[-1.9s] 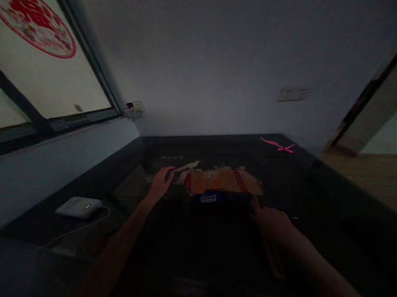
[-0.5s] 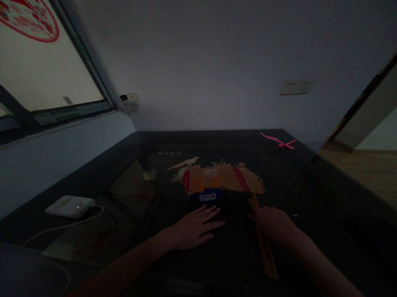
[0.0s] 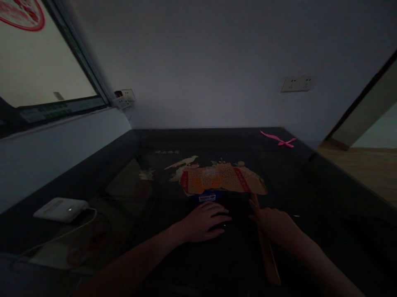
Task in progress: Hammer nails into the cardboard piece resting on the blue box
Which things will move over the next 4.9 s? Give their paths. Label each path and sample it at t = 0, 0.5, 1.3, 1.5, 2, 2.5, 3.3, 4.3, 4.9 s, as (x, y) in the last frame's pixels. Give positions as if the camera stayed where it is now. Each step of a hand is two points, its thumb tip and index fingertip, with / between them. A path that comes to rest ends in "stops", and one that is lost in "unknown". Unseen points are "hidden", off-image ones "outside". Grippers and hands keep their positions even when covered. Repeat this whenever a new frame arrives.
left hand: (223, 233)/(233, 220) (207, 218)/(208, 216) (196, 207)/(196, 209) (194, 210)/(196, 207) (188, 205)/(189, 201) (190, 207)/(193, 205) (196, 213)/(200, 213) (209, 217)/(215, 217) (211, 224)/(211, 225)

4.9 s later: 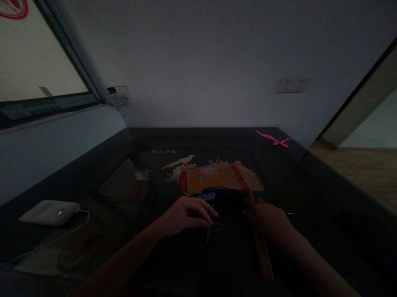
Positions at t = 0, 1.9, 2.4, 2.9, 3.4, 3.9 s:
hammer with wooden handle: (256, 223) (265, 174) (227, 188) (228, 185) (227, 192) (229, 193)
left hand: (211, 225)/(210, 225) (191, 173)/(193, 173) stops
right hand: (246, 211)/(246, 203) (273, 200)/(267, 183) (224, 203)/(223, 180) (225, 201)/(222, 186) (226, 210)/(219, 192) (226, 209)/(222, 199)

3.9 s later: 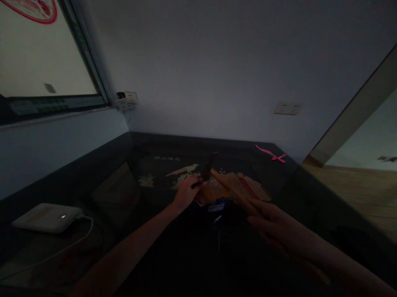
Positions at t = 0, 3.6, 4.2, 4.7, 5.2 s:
hammer with wooden handle: (246, 204) (273, 211) (248, 203) stops
right hand: (246, 219)/(238, 209) (279, 240)/(267, 216) (249, 219)/(239, 195) (251, 219)/(241, 193) unknown

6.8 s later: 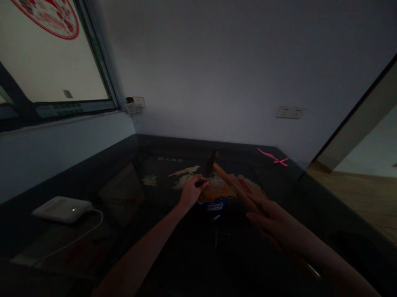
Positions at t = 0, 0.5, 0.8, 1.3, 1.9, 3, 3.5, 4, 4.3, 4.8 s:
hammer with wooden handle: (244, 198) (243, 201) (245, 199) (242, 203) (244, 204) (243, 206) (246, 202) (261, 206) (266, 204) (266, 206)
left hand: (206, 184)/(208, 182) (207, 183)/(207, 182) (207, 183)/(207, 183) (207, 183)/(207, 182) (207, 184)/(207, 183) (207, 184)/(208, 181) (207, 183)/(207, 183) (208, 184)/(208, 178) (206, 187)/(208, 183) (217, 235)/(218, 234)
right hand: (245, 215)/(236, 195) (245, 217)/(235, 198) (244, 216)/(236, 196) (243, 218)/(235, 201) (244, 219)/(236, 206) (243, 221)/(235, 207) (246, 217)/(239, 201) (259, 218)/(251, 203) (267, 217)/(258, 205) (267, 218)/(257, 203)

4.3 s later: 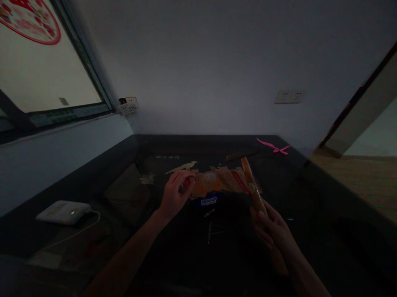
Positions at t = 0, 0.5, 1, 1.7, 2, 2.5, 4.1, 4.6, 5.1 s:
hammer with wooden handle: (256, 196) (256, 199) (255, 198) (253, 198) (253, 199) (252, 199) (233, 192) (236, 192) (234, 197)
thin steel nail: (216, 233) (216, 233) (217, 228) (212, 224) (211, 211) (202, 173) (199, 177) stops
left hand: (194, 184)/(196, 178) (209, 229)/(211, 228) (211, 229)/(211, 229) (209, 222)/(208, 220) (207, 209)/(209, 206) (201, 173)/(202, 171) (200, 178)/(202, 176) stops
right hand: (256, 210)/(249, 198) (255, 211)/(247, 196) (254, 211)/(247, 196) (252, 211)/(245, 198) (252, 211)/(245, 198) (250, 210)/(243, 198) (231, 208)/(225, 189) (233, 211)/(228, 188) (234, 214)/(228, 193)

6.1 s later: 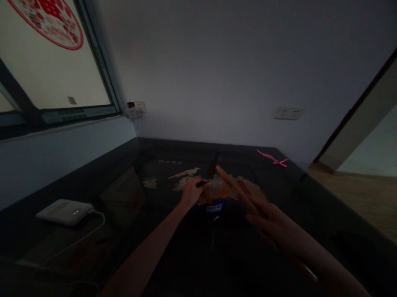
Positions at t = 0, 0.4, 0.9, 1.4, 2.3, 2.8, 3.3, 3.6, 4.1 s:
hammer with wooden handle: (245, 200) (244, 201) (245, 205) (243, 207) (246, 203) (246, 204) (244, 206) (248, 201) (255, 203)
right hand: (244, 217)/(236, 198) (244, 219)/(236, 200) (246, 221)/(238, 206) (244, 223)/(237, 208) (245, 219)/(239, 206) (245, 221)/(239, 207) (245, 221)/(238, 209) (247, 217)/(240, 202) (251, 215)/(245, 202)

